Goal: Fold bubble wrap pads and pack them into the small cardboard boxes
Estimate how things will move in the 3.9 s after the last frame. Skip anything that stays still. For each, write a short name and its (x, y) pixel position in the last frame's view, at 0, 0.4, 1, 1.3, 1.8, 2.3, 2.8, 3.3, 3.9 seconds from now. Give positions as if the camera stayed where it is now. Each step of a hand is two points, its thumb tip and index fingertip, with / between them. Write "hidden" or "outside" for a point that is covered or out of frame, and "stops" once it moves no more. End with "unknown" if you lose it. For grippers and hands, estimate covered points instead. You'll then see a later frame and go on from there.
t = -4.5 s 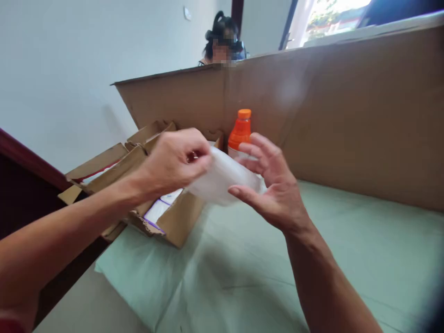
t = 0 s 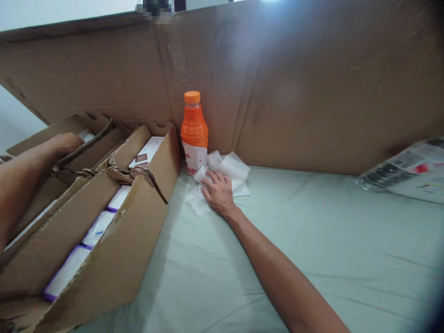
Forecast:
small cardboard box with purple-and-white packs: (97, 245) (97, 245) (97, 245) (97, 245) (97, 245) (104, 247) outside outside (324, 278)
bubble wrap sheet: (86, 137) (63, 110) (268, 155) (234, 172) (234, 174) (225, 170) stops
bubble wrap sheet: (229, 172) (227, 169) (208, 184) stops
left hand: (98, 149)/(84, 148) (58, 115)/(52, 113) (230, 136)/(229, 138) (219, 171)/(216, 159) (231, 182)/(229, 172) (101, 252)/(94, 214) unknown
right hand: (201, 188)/(200, 181) (202, 188)/(200, 180) (248, 194)/(244, 183) (250, 194)/(248, 179) (246, 196)/(244, 179) (254, 193)/(252, 177) (287, 291)/(277, 259) outside/(256, 313) (336, 318)/(341, 298)

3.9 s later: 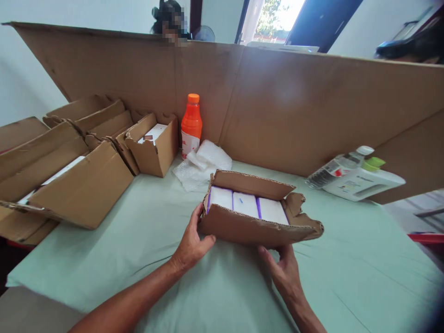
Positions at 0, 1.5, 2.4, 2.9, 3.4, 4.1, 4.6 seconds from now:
small cardboard box with purple-and-white packs: (253, 213) (241, 205) (239, 196) (242, 189) (242, 189) (242, 189) (231, 183)
long bubble wrap strip: hidden (133, 233) (134, 239) (134, 239) (139, 227) (223, 256) (220, 255)
left hand: (214, 237)/(205, 205) (99, 259)/(104, 247) (206, 216)/(197, 194) (188, 226)/(187, 205) (109, 252)/(108, 252) (174, 236)/(171, 213) (202, 196)/(196, 182)
right hand: (260, 244)/(268, 239) (248, 236)/(255, 229) (249, 222)/(252, 217) (256, 234)/(257, 223) (166, 220)/(166, 210) (288, 261)/(288, 250) (245, 208)/(249, 200)

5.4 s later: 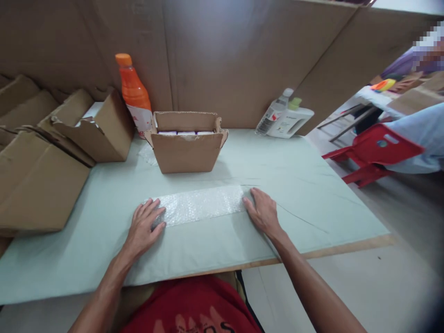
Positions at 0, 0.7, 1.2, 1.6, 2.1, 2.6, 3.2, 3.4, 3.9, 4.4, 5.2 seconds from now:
small cardboard box with purple-and-white packs: (186, 144) (186, 144) (186, 144) (186, 144) (186, 144) (189, 160) (189, 168) stops
long bubble wrap strip: (201, 204) (184, 207) (185, 207) (181, 208) (187, 207) (187, 207) (186, 216) (189, 220) (186, 131) (188, 158) (187, 158)
left hand: (162, 221)/(165, 210) (173, 204)/(167, 192) (170, 205)/(170, 192) (157, 204)/(158, 191) (159, 189)/(159, 179) (166, 180)/(152, 169) (164, 214)/(164, 217) (164, 220)/(162, 225) (149, 128)/(149, 109) (164, 156)/(165, 153) (146, 186)/(128, 166)
right hand: (245, 199)/(248, 192) (176, 216)/(175, 201) (196, 207)/(188, 204) (197, 206)/(191, 204) (214, 182)/(210, 180) (211, 178)/(214, 178) (205, 209)/(208, 210) (210, 214)/(210, 196) (221, 128)/(209, 122) (215, 158)/(209, 160) (230, 184)/(232, 162)

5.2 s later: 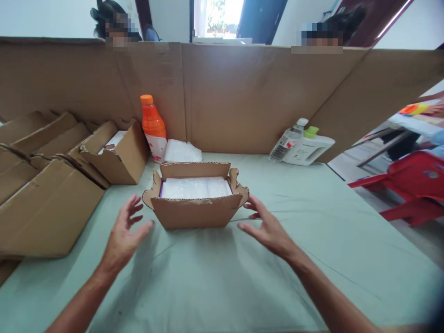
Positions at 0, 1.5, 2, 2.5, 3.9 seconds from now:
small cardboard box with purple-and-white packs: (196, 197) (332, 210) (348, 191) (361, 175) (361, 175)
long bubble wrap strip: (196, 188) (342, 196) hidden hidden hidden
left hand: (151, 218)/(136, 194) (236, 251)/(238, 226) (233, 265)/(242, 244) (232, 271)/(240, 250) (34, 311)/outside
right hand: (242, 222)/(243, 196) (334, 239)/(393, 228) unknown

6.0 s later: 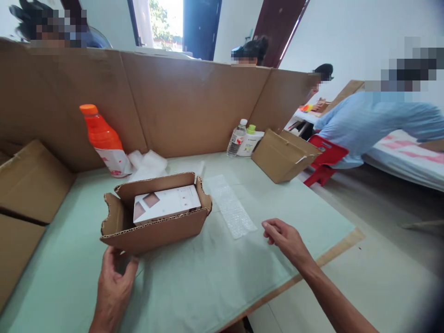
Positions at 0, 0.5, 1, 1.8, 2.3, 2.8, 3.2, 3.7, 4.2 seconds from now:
small cardboard box with white carton: (160, 215) (162, 205) (167, 191) (161, 197) stops
bubble wrap sheet: (230, 205) (230, 205) (230, 205) (230, 205) (230, 205) (230, 205) (230, 205) (227, 198) (245, 221)
bubble wrap sheet: (200, 170) (200, 170) (200, 170) (206, 175) (212, 258) (214, 259) (214, 243) (214, 238) (214, 238)
left hand: (137, 253)/(123, 238) (144, 235)/(132, 226) (149, 225)/(139, 220) (138, 283)/(136, 275) (185, 277)/(187, 263) (197, 277)/(204, 250) (196, 281)/(209, 273) (198, 283)/(207, 272) (199, 285)/(207, 286)
right hand: (258, 222)/(259, 228) (194, 219)/(193, 214) (193, 207)/(193, 203) (215, 181)/(212, 181) (230, 249)/(225, 245) (220, 242)/(218, 239) (221, 217)/(218, 213) (237, 213)/(236, 212) (235, 221)/(234, 219)

